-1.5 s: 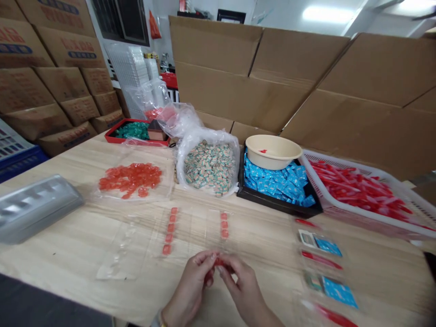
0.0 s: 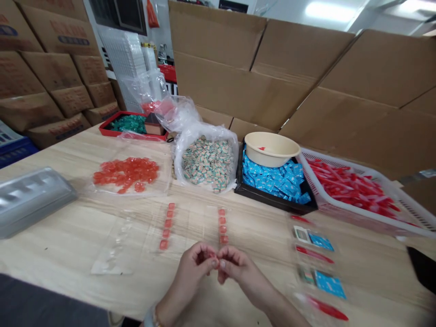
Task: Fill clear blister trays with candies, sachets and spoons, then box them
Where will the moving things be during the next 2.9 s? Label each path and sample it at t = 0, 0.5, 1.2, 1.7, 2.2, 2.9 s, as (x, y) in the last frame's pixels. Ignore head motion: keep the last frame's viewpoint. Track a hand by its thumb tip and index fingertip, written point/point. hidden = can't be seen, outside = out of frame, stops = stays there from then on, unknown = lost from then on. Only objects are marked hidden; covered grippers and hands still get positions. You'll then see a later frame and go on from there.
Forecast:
red wrapped candy: (216, 262) (223, 275) (228, 270) (225, 250) (225, 254) (225, 254)
left hand: (220, 260)/(216, 257) (227, 270)/(222, 279) (226, 270)/(229, 272) (212, 270)/(221, 265) (115, 205)/(120, 201) (99, 189)/(108, 181)
right hand: (219, 262)/(220, 265) (228, 277)/(226, 275) (229, 274)/(221, 269) (229, 257)/(221, 250) (197, 219)/(195, 208) (129, 185)/(127, 184)

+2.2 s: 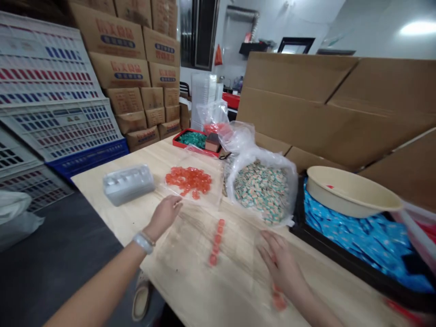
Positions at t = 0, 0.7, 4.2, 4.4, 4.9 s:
red wrapped candy: hidden hidden hidden (210, 252) (202, 243)
left hand: (187, 204)/(188, 201) (173, 186)/(179, 181) (209, 282)/(212, 266) (182, 257)/(185, 245) (182, 259)/(187, 248)
right hand: (256, 245)/(254, 232) (191, 189)/(190, 187) (249, 284)/(246, 283) (212, 254)/(210, 253) (193, 236)/(191, 237)

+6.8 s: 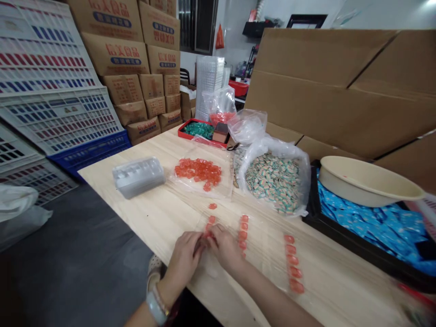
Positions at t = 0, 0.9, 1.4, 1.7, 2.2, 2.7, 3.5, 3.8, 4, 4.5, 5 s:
red wrapped candy: (206, 236) (212, 242) (214, 263) (209, 251) (205, 238) stops
red wrapped candy: (213, 206) (213, 206) (213, 206) (213, 206) (213, 206) (213, 206) (223, 208) (229, 214) (230, 217) (233, 229) (228, 230)
left hand: (202, 246)/(205, 237) (211, 242)/(209, 245) (215, 255)/(213, 264) (209, 242)/(208, 252) (201, 245)/(208, 237) (204, 203)/(209, 199) (224, 209)/(224, 205) (226, 215)/(228, 210) (231, 222)/(230, 220) (229, 230)/(230, 231) (224, 230)/(223, 235)
right hand: (212, 239)/(206, 237) (216, 241)/(213, 238) (217, 263)/(223, 267) (213, 257)/(209, 250) (210, 239)/(206, 240) (223, 212)/(217, 211) (224, 209)/(222, 211) (230, 212)/(228, 216) (234, 217)/(233, 222) (234, 228)/(235, 235) (232, 228)/(232, 231)

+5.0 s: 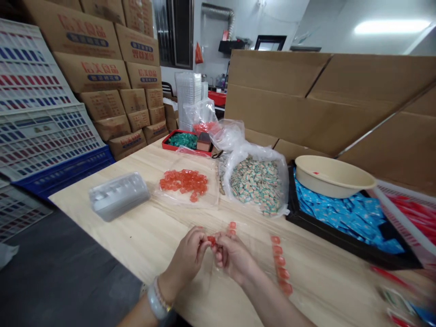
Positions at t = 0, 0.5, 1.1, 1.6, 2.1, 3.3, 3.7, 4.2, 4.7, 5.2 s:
red wrapped candy: (211, 241) (206, 239) (216, 254) (224, 261) (241, 278) (245, 292) (238, 286) (236, 282) (234, 276) (235, 287)
left hand: (208, 241)/(208, 247) (200, 240)/(201, 245) (212, 254)/(212, 261) (230, 264)/(222, 268) (240, 281)/(246, 291) (237, 294)/(239, 301) (234, 290)/(232, 298) (236, 275)/(227, 286) (229, 274)/(226, 278) (230, 273)/(225, 284)
right hand: (214, 238)/(215, 241) (209, 233)/(207, 236) (223, 256)/(220, 264) (224, 261)/(230, 266) (249, 282)/(243, 282) (250, 289)/(247, 290) (244, 277)/(238, 277) (238, 280)/(241, 286) (244, 274)/(246, 277) (241, 277)/(240, 283)

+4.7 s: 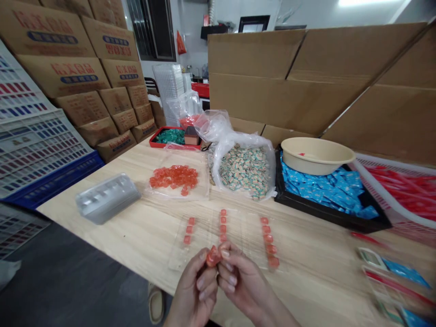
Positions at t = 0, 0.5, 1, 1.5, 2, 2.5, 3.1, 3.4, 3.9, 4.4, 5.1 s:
red wrapped candy: (213, 257) (215, 267) (214, 263) (212, 265) (210, 270) (213, 273) (188, 282) (182, 252) stops
left hand: (209, 256)/(209, 261) (211, 256)/(209, 266) (209, 254)/(208, 265) (214, 259)/(214, 268) (206, 261)/(210, 271) (210, 261)/(213, 279) (183, 271)/(185, 259) (170, 262)/(177, 252) (182, 252)/(190, 251) (178, 186)/(178, 186) (172, 257)/(175, 255)
right hand: (223, 255)/(226, 257) (220, 257)/(221, 263) (222, 257)/(226, 262) (219, 265)/(223, 268) (224, 264)/(228, 275) (220, 267)/(222, 277) (194, 279)/(187, 284) (185, 252)/(183, 253) (192, 252)/(188, 251) (201, 238)/(196, 231) (187, 262)/(182, 260)

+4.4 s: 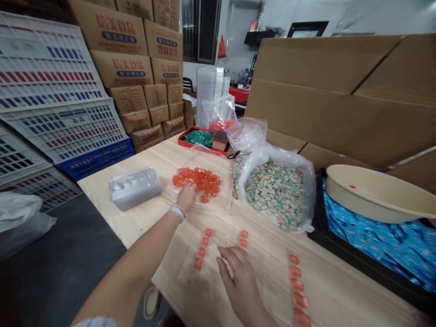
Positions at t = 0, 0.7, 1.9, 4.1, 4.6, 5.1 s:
clear blister tray: (293, 289) (293, 289) (336, 308) outside stops
clear blister tray: (246, 247) (246, 247) (246, 247) outside outside outside
clear blister tray: (201, 254) (201, 254) (201, 254) (201, 254) (201, 254) (334, 299)
left hand: (201, 191)/(201, 191) (186, 271)/(188, 269) outside unknown
right hand: (221, 260)/(216, 250) (200, 283)/(196, 278) outside unknown

